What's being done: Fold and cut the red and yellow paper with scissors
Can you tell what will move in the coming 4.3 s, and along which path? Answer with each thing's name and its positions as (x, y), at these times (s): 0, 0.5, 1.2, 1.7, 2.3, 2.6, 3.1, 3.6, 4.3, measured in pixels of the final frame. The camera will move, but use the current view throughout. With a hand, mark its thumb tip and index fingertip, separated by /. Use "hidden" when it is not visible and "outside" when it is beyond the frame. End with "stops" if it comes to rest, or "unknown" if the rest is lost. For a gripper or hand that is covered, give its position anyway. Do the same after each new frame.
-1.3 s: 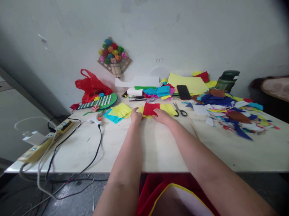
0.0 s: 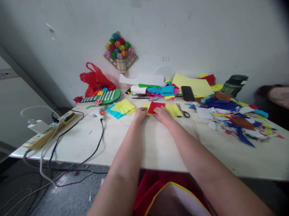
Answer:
red paper square: (156, 107) (157, 106) (151, 107) (151, 107) stops
left hand: (158, 116)/(158, 110) (159, 113)/(158, 109) (159, 111)/(154, 107) (157, 111)/(154, 107) (157, 112)/(154, 107) (157, 112)/(154, 107) (157, 113)/(153, 105) (155, 114)/(157, 109) (156, 116)/(157, 110)
right hand: (165, 115)/(163, 113) (166, 113)/(164, 113) (162, 116)/(158, 115) (162, 116)/(158, 115) (162, 116)/(159, 116) (162, 117)/(158, 116) (161, 117)/(159, 114) (160, 117)/(160, 112) (158, 117)/(159, 113)

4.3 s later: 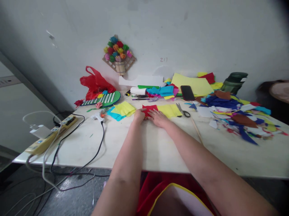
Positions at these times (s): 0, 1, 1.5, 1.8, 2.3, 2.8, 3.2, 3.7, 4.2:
left hand: (156, 117)/(157, 111) (153, 106)/(154, 110) (156, 110)/(158, 110) (157, 111)/(158, 110) (157, 111)/(158, 110) (159, 110)/(161, 109) stops
right hand: (159, 118)/(159, 114) (163, 115)/(158, 112) (161, 117)/(156, 114) (161, 118)/(155, 116) (171, 108)/(169, 108) (168, 109)/(169, 112) stops

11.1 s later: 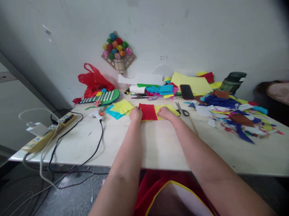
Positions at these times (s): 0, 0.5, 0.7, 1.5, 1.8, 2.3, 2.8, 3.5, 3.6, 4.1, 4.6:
right hand: (170, 117)/(169, 117) (168, 117)/(169, 118) (168, 118)/(169, 119) (168, 117)/(169, 118) (168, 117)/(168, 118) (168, 117)/(168, 118) (169, 117)/(168, 117) (166, 110)/(166, 108) (162, 111)/(161, 108) (156, 119)/(157, 113) (156, 120)/(156, 113)

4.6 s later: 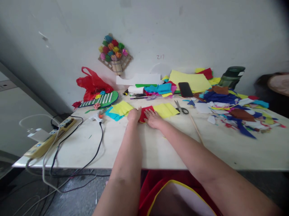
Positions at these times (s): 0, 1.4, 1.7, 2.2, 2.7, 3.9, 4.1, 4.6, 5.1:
left hand: (152, 109)/(150, 115) (148, 105)/(146, 105) (163, 109)/(158, 110) unknown
right hand: (155, 120)/(156, 113) (155, 120)/(155, 114) (154, 124)/(153, 113) (159, 121)/(158, 112) (168, 114)/(168, 110) (166, 114)/(163, 111) (163, 111)/(161, 107) (159, 111)/(158, 109) (159, 115)/(159, 111)

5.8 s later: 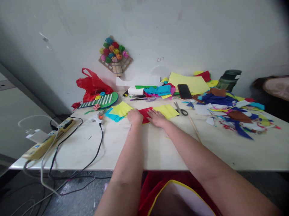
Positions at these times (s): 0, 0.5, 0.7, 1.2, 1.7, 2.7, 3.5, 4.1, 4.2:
red paper square: (145, 115) (145, 114) (145, 114) (147, 112) (150, 112) stops
left hand: (151, 115)/(148, 114) (151, 116)/(148, 116) (151, 116)/(149, 116) (157, 112)/(155, 114) (158, 116)/(158, 117) (160, 118)/(159, 117) stops

